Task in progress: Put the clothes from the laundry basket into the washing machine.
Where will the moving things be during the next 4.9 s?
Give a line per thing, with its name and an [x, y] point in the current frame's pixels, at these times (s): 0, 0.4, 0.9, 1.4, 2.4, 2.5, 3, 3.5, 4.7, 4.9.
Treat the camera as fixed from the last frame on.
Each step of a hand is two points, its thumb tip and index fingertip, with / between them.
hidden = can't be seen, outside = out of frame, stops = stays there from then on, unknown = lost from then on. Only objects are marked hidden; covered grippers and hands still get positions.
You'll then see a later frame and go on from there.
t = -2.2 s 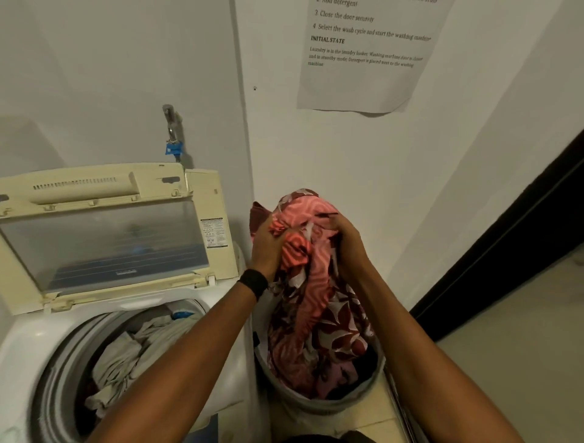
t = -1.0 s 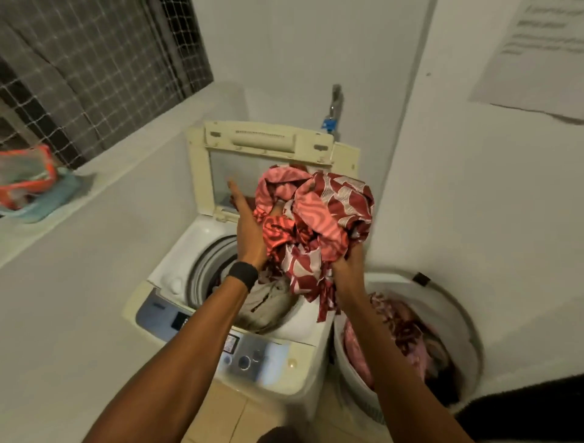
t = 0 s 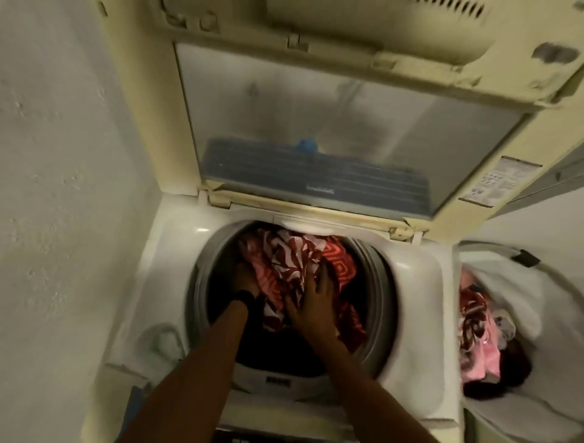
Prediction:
red and white patterned curtain: [297, 269] [301, 274] [283, 273] [283, 277] [306, 290] stops
pink curtain with eyelets: [484, 352] [484, 352] [484, 352] [484, 352] [484, 352] [484, 352] [487, 351] [491, 351] outside outside
left hand: [260, 261]/[248, 253] [301, 272]/[304, 246] [278, 289]/[267, 258] [278, 302]/[264, 262] [546, 334]/[542, 301] [527, 341]/[523, 315] [481, 357]/[476, 343] [481, 371]/[479, 351] outside outside
right hand: [283, 293]/[307, 266] [294, 311]/[307, 282] [282, 317]/[277, 273] [299, 287]/[312, 256] [547, 334]/[547, 323] [518, 342]/[510, 336] [483, 363]/[474, 353] [482, 353]/[479, 336] outside outside

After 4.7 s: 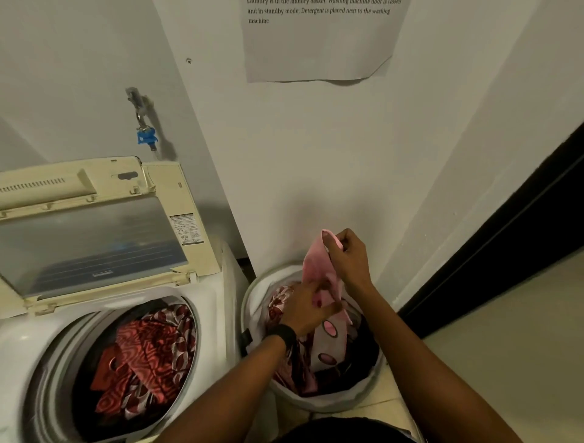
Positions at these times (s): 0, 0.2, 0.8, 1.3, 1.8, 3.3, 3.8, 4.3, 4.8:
pink curtain with eyelets: [326, 292] [325, 297] [318, 317] [298, 284] [307, 302] [301, 293] [297, 282] [314, 291] [306, 289]
left hand: [345, 303]/[335, 291] [316, 276]/[320, 285] [306, 245]/[310, 255] [274, 237]/[279, 247] [304, 256]/[305, 263] [290, 230]/[297, 246] [289, 235]/[292, 241] [294, 229]/[293, 253] [287, 250]/[284, 255]
right hand: [326, 233]/[333, 247] [325, 239]/[329, 242] [301, 265]/[299, 257] [319, 298]/[312, 290] [303, 300]/[292, 285] [294, 245]/[299, 252] [292, 298]/[300, 263] [304, 248]/[307, 246] [302, 261]/[312, 252]

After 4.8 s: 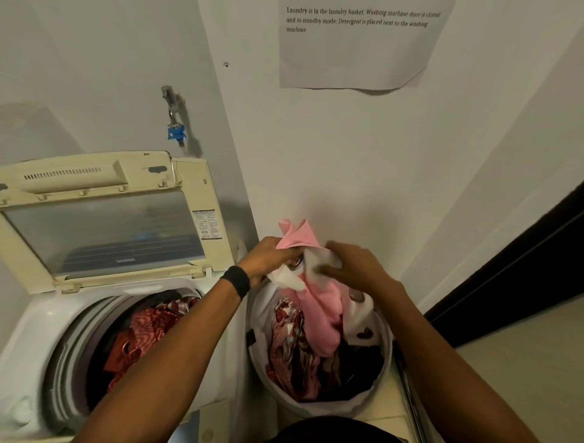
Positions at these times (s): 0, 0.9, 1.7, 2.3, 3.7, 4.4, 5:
pink curtain with eyelets: [319, 294] [309, 292] [314, 296] [313, 280] [327, 237] [328, 277] [319, 255]
left hand: [303, 254]/[300, 258] [320, 244]/[315, 244] [318, 251]/[314, 246] [300, 237]/[296, 245] [312, 171]/[312, 175] [336, 245]/[318, 216] [285, 213]/[276, 202]
right hand: [317, 266]/[327, 258] [306, 280]/[311, 254] [316, 252]/[329, 250] [355, 256]/[356, 250] [318, 280]/[324, 273] [307, 246]/[310, 205] [332, 285]/[335, 270]

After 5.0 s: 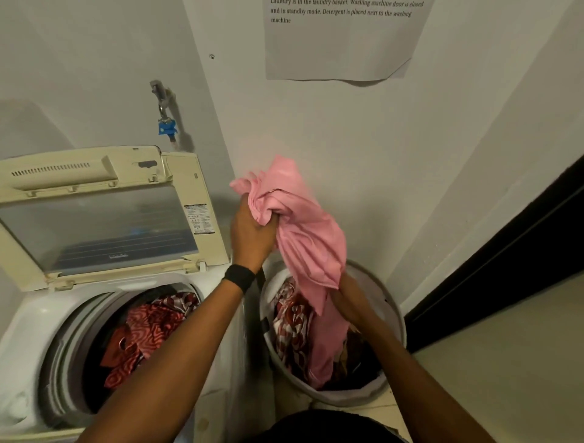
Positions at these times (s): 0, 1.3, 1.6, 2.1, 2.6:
pink curtain with eyelets: [310, 247] [337, 262] [332, 264] [327, 260] [328, 266]
left hand: [275, 205]/[267, 195] [296, 225]/[294, 216] [339, 255]/[326, 224] [325, 212]/[305, 194] [310, 234]/[295, 232]
right hand: [324, 276]/[327, 261] [329, 200]/[347, 170] [337, 194]/[344, 194] [328, 224]/[347, 202] [347, 219]/[355, 208]

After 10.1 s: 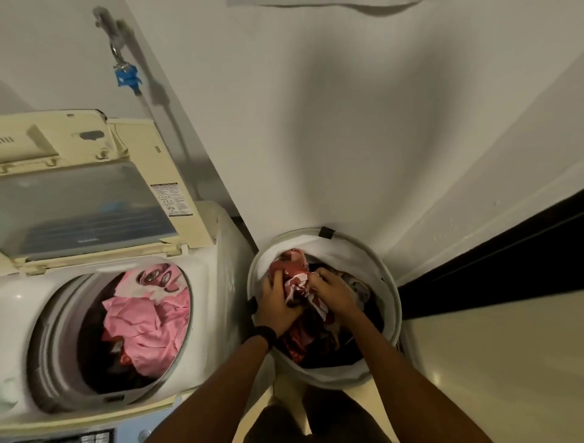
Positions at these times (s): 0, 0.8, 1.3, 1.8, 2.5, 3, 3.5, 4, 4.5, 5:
red patterned curtain with eyelets: [298, 292] [294, 322] [303, 332] [300, 319] [296, 317] [282, 310] [289, 309] [288, 325] [284, 319] [280, 315]
left hand: [310, 302]/[278, 268] [293, 269]/[306, 263] [294, 327]/[300, 304] [294, 336]/[297, 341] [299, 267]/[298, 264] [269, 263]/[265, 251] [252, 219]/[248, 233] [298, 241]/[298, 254] [280, 222]/[279, 235] [282, 258]/[279, 263]
right hand: [312, 278]/[315, 287] [307, 286]/[311, 256] [304, 319]/[309, 299] [292, 364]/[302, 322] [326, 279]/[331, 240] [320, 248]/[336, 253] [312, 274]/[323, 271] [280, 281]/[273, 256] [312, 280]/[312, 282] [295, 250]/[311, 262]

